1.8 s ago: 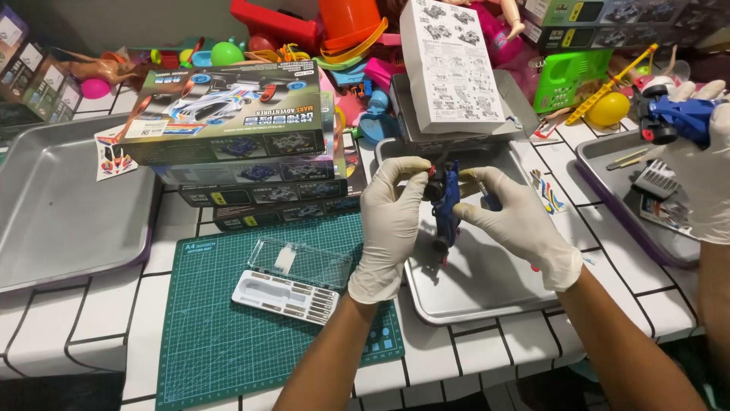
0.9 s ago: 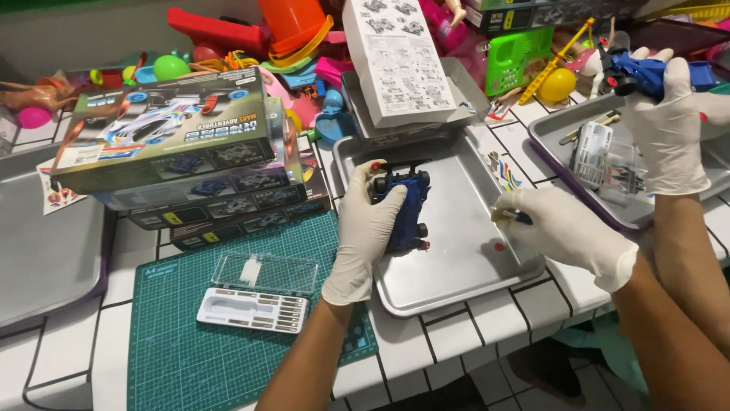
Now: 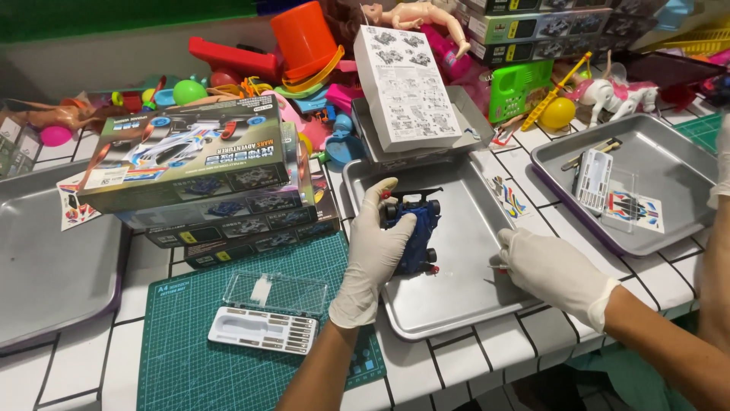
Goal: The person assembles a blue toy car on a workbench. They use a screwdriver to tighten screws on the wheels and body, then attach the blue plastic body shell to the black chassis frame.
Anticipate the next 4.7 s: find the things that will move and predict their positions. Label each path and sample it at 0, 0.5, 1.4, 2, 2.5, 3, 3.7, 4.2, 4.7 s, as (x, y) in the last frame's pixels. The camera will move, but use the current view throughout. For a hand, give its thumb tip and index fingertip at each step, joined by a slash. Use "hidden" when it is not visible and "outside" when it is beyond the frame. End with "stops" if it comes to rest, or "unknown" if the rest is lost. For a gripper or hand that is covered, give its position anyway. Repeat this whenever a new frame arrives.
blue toy car: (413, 233) (413, 235) (421, 238) (427, 233) (426, 250) (426, 256) (422, 261) (424, 263) (433, 263)
blue-handled screwdriver: (500, 267) (490, 256) (509, 223) (498, 209) (490, 214) (494, 215) (478, 255) (499, 234) (494, 233)
small red guide roller: (502, 271) (495, 258) (480, 231) (458, 209) (451, 209) (444, 206) (432, 209) (439, 215) (451, 218)
left hand: (413, 217)/(396, 180) (426, 224)/(407, 184) (437, 229)/(425, 206) (442, 234)/(436, 196) (441, 230)/(439, 203) (437, 228)/(430, 195) (423, 220)/(424, 199) (430, 222)/(437, 203) (438, 227)/(445, 207)
right hand: (512, 266)/(510, 252) (490, 258)/(490, 261) (480, 237)/(492, 231) (462, 216)/(466, 201) (455, 213)/(459, 202) (456, 214)/(463, 190) (485, 261)/(492, 257) (463, 230)/(465, 230) (460, 227)/(463, 229)

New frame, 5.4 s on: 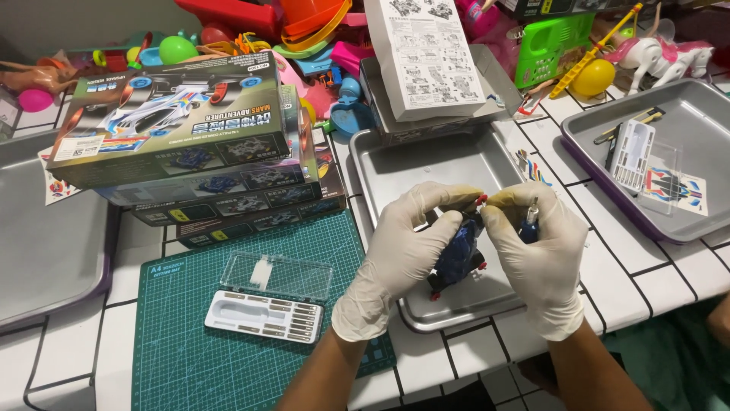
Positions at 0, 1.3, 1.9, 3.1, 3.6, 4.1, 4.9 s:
blue-handled screwdriver: (530, 224) (535, 219) (524, 214) (503, 206) (502, 203) (498, 203) (508, 217)
small red guide roller: (481, 199) (486, 204) (477, 202) (449, 202) (448, 198) (446, 199) hidden
left hand: (467, 211)/(477, 189) (468, 214)/(483, 195) (469, 210)/(479, 183) (448, 209)/(448, 196) (446, 203)/(445, 193) (446, 204)/(445, 192) (461, 203)/(461, 183)
right hand: (487, 201)/(496, 199) (491, 208)/(502, 195) (484, 204)/(492, 192) (465, 207)/(468, 199) (462, 204)/(465, 193) (463, 203)/(463, 192) (465, 197)/(470, 197)

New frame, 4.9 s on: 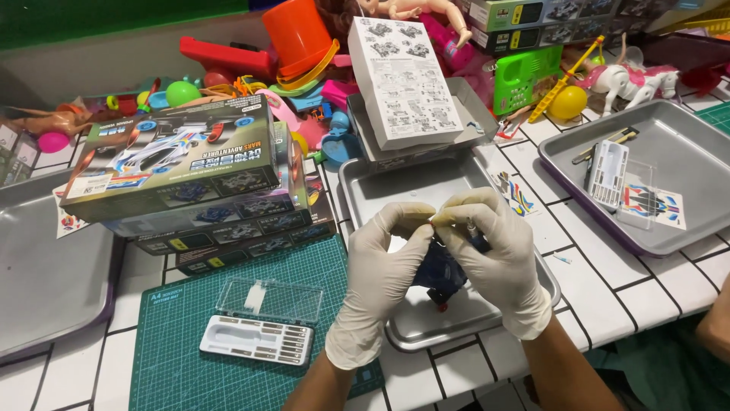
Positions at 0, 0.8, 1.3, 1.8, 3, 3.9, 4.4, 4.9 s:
blue toy car: (439, 265) (438, 267) (438, 268) (441, 267) (441, 266) (451, 261) (457, 263) (458, 263)
blue-handled screwdriver: (476, 236) (476, 240) (474, 237) (482, 234) (490, 230) (520, 238) (488, 250) (487, 249)
small red guide roller: hidden (437, 222) (440, 224) (442, 222) hidden (482, 230) stops
left hand: (435, 225)/(434, 206) (436, 226)/(434, 214) (437, 229)/(434, 218) (437, 230)/(436, 217) (447, 233)/(447, 226) (433, 234)/(438, 228) (442, 240)/(446, 235) (443, 240)/(447, 236)
right hand: (437, 219)/(441, 219) (443, 223)/(446, 224) (444, 223)/(448, 223) (448, 224)/(459, 215) (446, 230)/(461, 222) (500, 240)/(496, 211) (471, 259)/(470, 238) (475, 255)/(472, 236)

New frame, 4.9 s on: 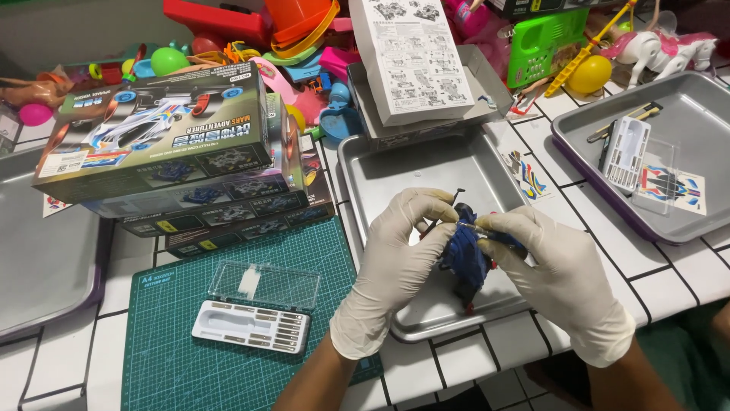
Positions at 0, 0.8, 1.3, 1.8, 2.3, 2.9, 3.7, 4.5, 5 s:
left hand: (450, 227)/(454, 224) (450, 229)/(456, 224) (455, 228)/(458, 224) (455, 230)/(458, 218) (451, 225)/(458, 221) (456, 226)/(461, 199) (452, 227)/(459, 223) (454, 229)/(462, 213) (453, 230)/(458, 225)
right hand: (483, 244)/(481, 223) (488, 249)/(478, 222) (484, 243)/(472, 230) stops

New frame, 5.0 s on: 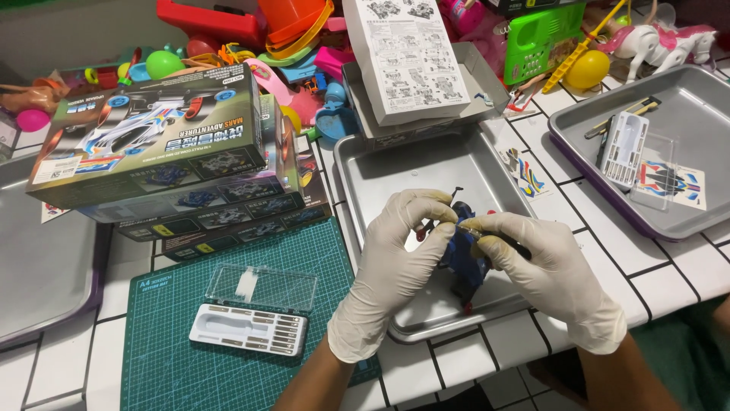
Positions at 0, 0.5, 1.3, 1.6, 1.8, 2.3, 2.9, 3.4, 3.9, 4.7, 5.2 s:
blue-handled screwdriver: (502, 240) (502, 241) (502, 241) (501, 245) (502, 245) (508, 240) (527, 217) (527, 201) (502, 203) (493, 202) (500, 197)
small red guide roller: (492, 212) (492, 212) (492, 212) (492, 212) (492, 212) (492, 212) (492, 212) (492, 212) (492, 212) (478, 211) (470, 210)
left hand: (448, 229)/(453, 224) (449, 228)/(455, 210) (448, 230)/(453, 225) (447, 229)/(452, 216) (448, 229)/(450, 209) (444, 229)/(451, 206) (438, 230)/(437, 190) (449, 228)/(445, 199) (446, 229)/(440, 201) (439, 219)/(445, 200) (432, 217)/(439, 200)
right hand: (482, 244)/(469, 230) (482, 244)/(467, 230) (479, 244)/(467, 217) (479, 244)/(457, 225) (480, 244)/(459, 227) (491, 243)/(471, 222) (529, 217)/(511, 198) (510, 207)/(505, 192) (501, 216)/(495, 196) (499, 217)/(499, 209) (475, 211)/(474, 201)

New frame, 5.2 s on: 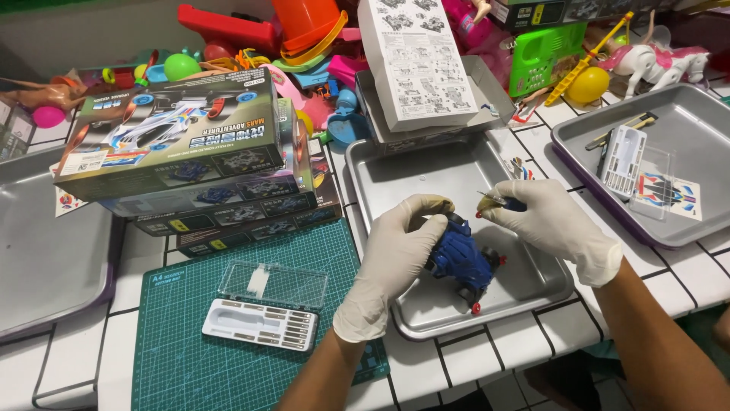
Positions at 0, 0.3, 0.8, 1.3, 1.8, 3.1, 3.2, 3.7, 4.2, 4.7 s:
blue toy car: (460, 256) (460, 254) (463, 257) (464, 258) (463, 255) (471, 263) stops
blue-handled screwdriver: (506, 202) (502, 192) (488, 196) (486, 195) (511, 208) (510, 272) stops
small red guide roller: (479, 213) (465, 205) (451, 208) (451, 209) (450, 208) (469, 222) stops
left hand: (443, 218)/(450, 203) (438, 215)/(447, 206) (444, 219)/(450, 211) (448, 218)/(453, 215) (447, 218)/(453, 210) (464, 232)/(471, 224) stops
right hand: (483, 216)/(481, 206) (470, 205)/(469, 207) (454, 209)/(457, 212) (456, 211)/(459, 212) (493, 213)/(481, 178) (490, 266)/(500, 242) (490, 265)/(500, 240) (490, 265)/(496, 243) stops

